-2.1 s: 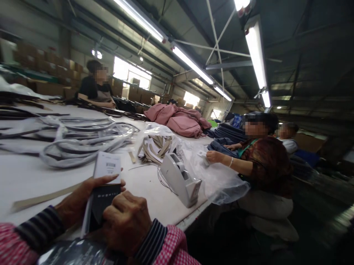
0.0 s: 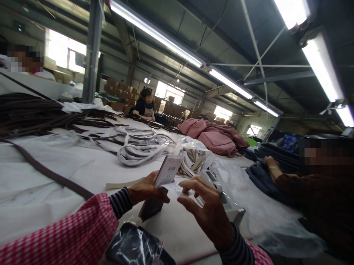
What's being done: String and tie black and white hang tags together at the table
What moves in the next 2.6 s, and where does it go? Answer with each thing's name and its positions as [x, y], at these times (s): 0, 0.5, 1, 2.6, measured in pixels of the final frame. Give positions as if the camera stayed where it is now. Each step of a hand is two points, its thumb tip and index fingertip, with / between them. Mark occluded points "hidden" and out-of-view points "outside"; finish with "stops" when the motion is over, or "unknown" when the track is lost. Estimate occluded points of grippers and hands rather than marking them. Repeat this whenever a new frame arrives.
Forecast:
left hand: [170, 202]/[177, 179] [172, 207]/[179, 185] [174, 208]/[177, 188] [175, 200]/[180, 177]
right hand: [181, 194]/[180, 188] [181, 181]/[180, 166] [185, 179]/[184, 172] [176, 175]/[178, 183]

